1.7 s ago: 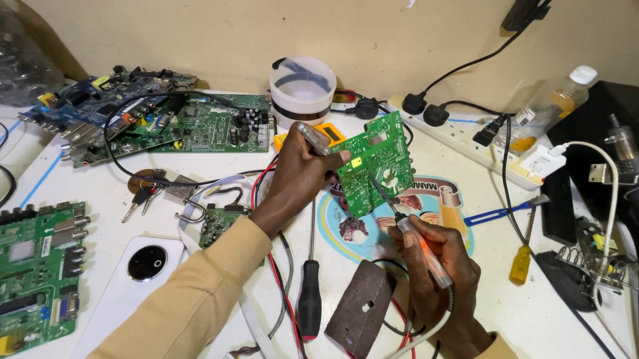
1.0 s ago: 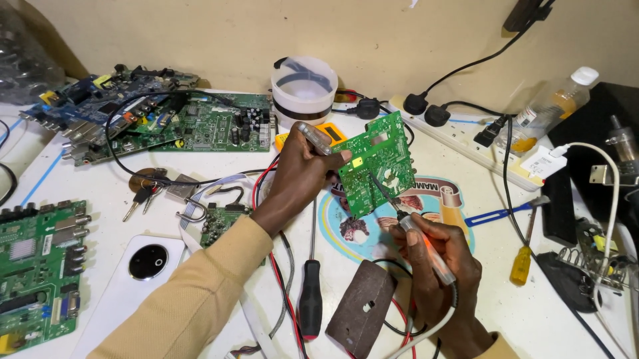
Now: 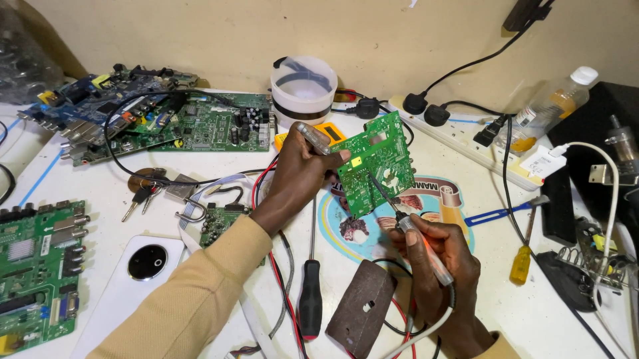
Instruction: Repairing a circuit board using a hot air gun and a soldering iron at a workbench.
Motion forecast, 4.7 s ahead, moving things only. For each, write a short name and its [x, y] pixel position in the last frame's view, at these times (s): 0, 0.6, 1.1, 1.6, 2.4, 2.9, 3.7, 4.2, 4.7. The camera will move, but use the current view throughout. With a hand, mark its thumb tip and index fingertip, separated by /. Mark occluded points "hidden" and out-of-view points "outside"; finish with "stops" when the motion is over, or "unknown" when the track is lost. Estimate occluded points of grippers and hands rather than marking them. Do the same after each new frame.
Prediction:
soldering iron with clear handle: [418, 239] [417, 238] [416, 229] [420, 232] [412, 240] [409, 233] [408, 231] [408, 236] [410, 236]
left hand: [351, 153]/[326, 135] [350, 153]/[327, 135] [342, 147]/[319, 123] [334, 143]/[315, 121] [337, 141]/[315, 119] [338, 140]/[316, 115] [338, 141]/[315, 114] [340, 143]/[319, 119] [341, 145]/[320, 122]
right hand: [413, 237]/[413, 221] [411, 238]/[414, 221] [409, 228]/[414, 210] [412, 225]/[421, 213] [405, 239]/[409, 223] [399, 234]/[404, 217] stops

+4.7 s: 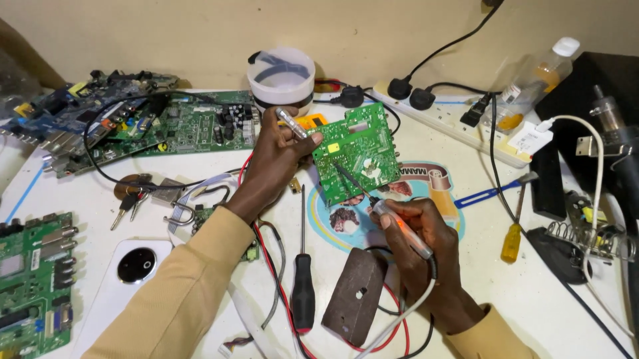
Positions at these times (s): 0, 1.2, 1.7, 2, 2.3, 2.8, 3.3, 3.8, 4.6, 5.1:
green circuit board with yellow sticker: [354, 155] [339, 166] [337, 182] [346, 163] [374, 164] [444, 175] [446, 183] [443, 183] [449, 188] [447, 188]
soldering iron with clear handle: [394, 221] [444, 208] [452, 221] [455, 192] [499, 200] [529, 236] [504, 230] [495, 239] [488, 262] [486, 268]
clear tester screwdriver: [294, 126] [274, 146] [270, 162] [280, 142] [316, 129] [402, 122] [406, 128] [405, 126] [408, 131] [408, 132]
left hand: [322, 135]/[300, 114] [301, 159]/[277, 134] [299, 174]/[273, 150] [308, 151]/[282, 126] [346, 144]/[323, 110] [422, 138]/[411, 109] [425, 143]/[417, 120] [424, 142]/[418, 119] [427, 150]/[416, 132] [426, 151]/[412, 133]
right hand: [387, 219]/[389, 209] [438, 201]/[447, 194] [442, 211]/[430, 200] [443, 186]/[432, 177] [490, 192]/[479, 184] [521, 220]/[515, 210] [494, 217]/[495, 206] [488, 225]/[494, 213] [479, 256]/[486, 238] [479, 264]/[494, 249]

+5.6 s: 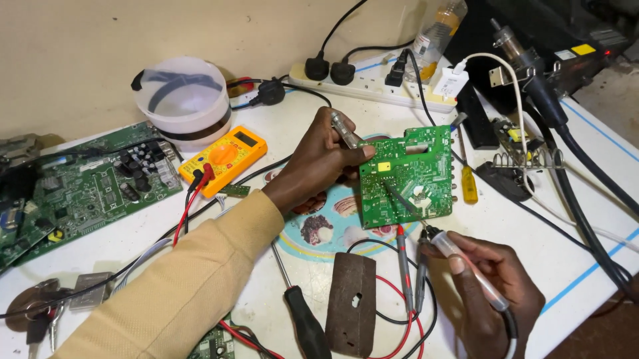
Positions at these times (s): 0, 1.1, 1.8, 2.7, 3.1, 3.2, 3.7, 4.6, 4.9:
soldering iron with clear handle: [458, 259] [447, 253] [449, 255] [444, 257] stops
right hand: [454, 258]/[459, 241] [438, 253]/[442, 232] [441, 255]/[444, 234] [435, 261]/[440, 236] stops

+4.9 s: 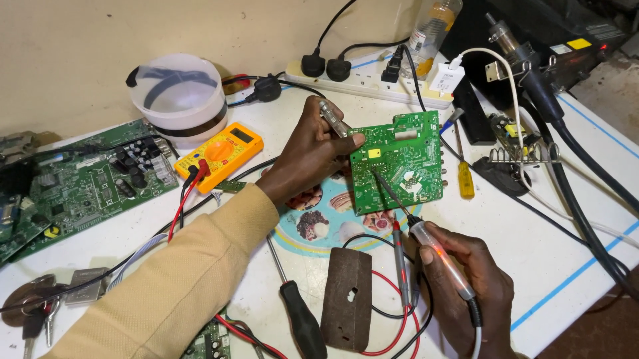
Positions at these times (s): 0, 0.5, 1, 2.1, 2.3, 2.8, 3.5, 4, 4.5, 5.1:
green circuit board with yellow sticker: [396, 164] [395, 164] [395, 165] [395, 163] [395, 163] [396, 163] [396, 161] [402, 164] [441, 207] [445, 217]
soldering iron with clear handle: [434, 250] [435, 251] [435, 251] [433, 249] [433, 249] [436, 249] [466, 233] [451, 122] [495, 144] [506, 144]
clear tester screwdriver: [335, 121] [334, 121] [334, 122] [334, 121] [335, 121] [336, 121] [335, 117] [346, 125] [365, 160] [397, 199]
left hand: [362, 137]/[338, 120] [362, 137]/[338, 120] [362, 137]/[337, 120] [360, 136]/[337, 119] [360, 136]/[337, 120] [361, 135]/[339, 117] [363, 133]/[341, 113] [374, 132]/[371, 127] [392, 167]/[382, 179] [413, 213]/[388, 215]
right hand: [426, 256]/[433, 227] [427, 256]/[434, 229] [426, 257]/[432, 229] [424, 255]/[431, 228] [424, 255]/[429, 227] [428, 254]/[433, 227] [454, 227]/[461, 202] [418, 138]/[429, 97] [473, 163]/[481, 134] [488, 175]/[493, 135]

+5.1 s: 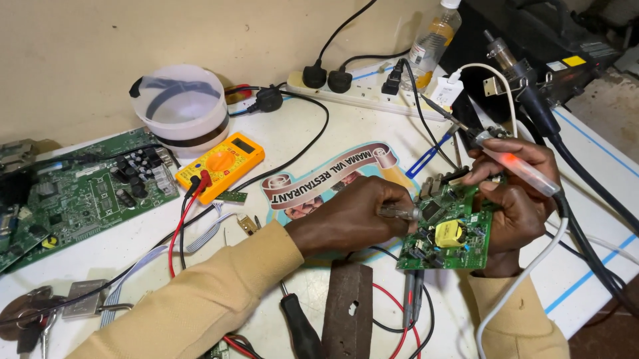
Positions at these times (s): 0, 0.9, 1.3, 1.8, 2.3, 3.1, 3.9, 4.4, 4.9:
soldering iron with clear handle: [507, 160] [508, 159] [510, 161] [515, 160] [515, 161] [513, 160] [510, 165] [506, 169] [512, 172]
clear tester screwdriver: [399, 211] [352, 224] [352, 224] [352, 224] [352, 224] [397, 190] [431, 192] [450, 225] [393, 207]
left hand: [415, 226]/[391, 227] [350, 177]/[361, 183] [180, 206]/[195, 167] [203, 255]/[214, 222] [281, 339]/[288, 313] [374, 211]/[385, 200] [446, 214]/[432, 198] [425, 237]/[453, 217] [411, 211]/[406, 226]
right hand: [490, 189]/[495, 150] [490, 178]/[489, 146] [494, 177]/[494, 145] [499, 173]/[497, 145] [496, 171]/[497, 142] [495, 171]/[496, 144] [492, 180]/[491, 145] [490, 186]/[482, 158] [490, 186]/[489, 159]

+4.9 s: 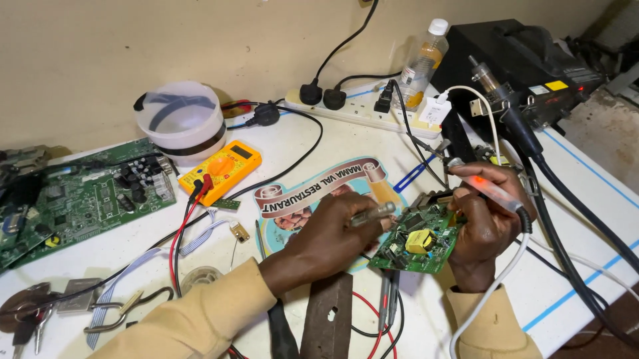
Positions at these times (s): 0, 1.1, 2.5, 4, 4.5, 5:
green circuit board with yellow sticker: [419, 235] [419, 234] [377, 197] [371, 191] [371, 187] [372, 182]
soldering iron with clear handle: [479, 183] [478, 181] [470, 237] [446, 270] [429, 276] [426, 271]
left hand: [386, 218]/[382, 233] [401, 223]/[402, 214] [368, 213]/[379, 208] [335, 219]/[370, 172] [347, 166]/[359, 164] [347, 165]/[362, 167]
right hand: [460, 197]/[459, 171] [456, 199]/[453, 179] [480, 243]/[478, 224] [454, 273]/[450, 260] [432, 282]/[427, 257] [425, 278]/[422, 252]

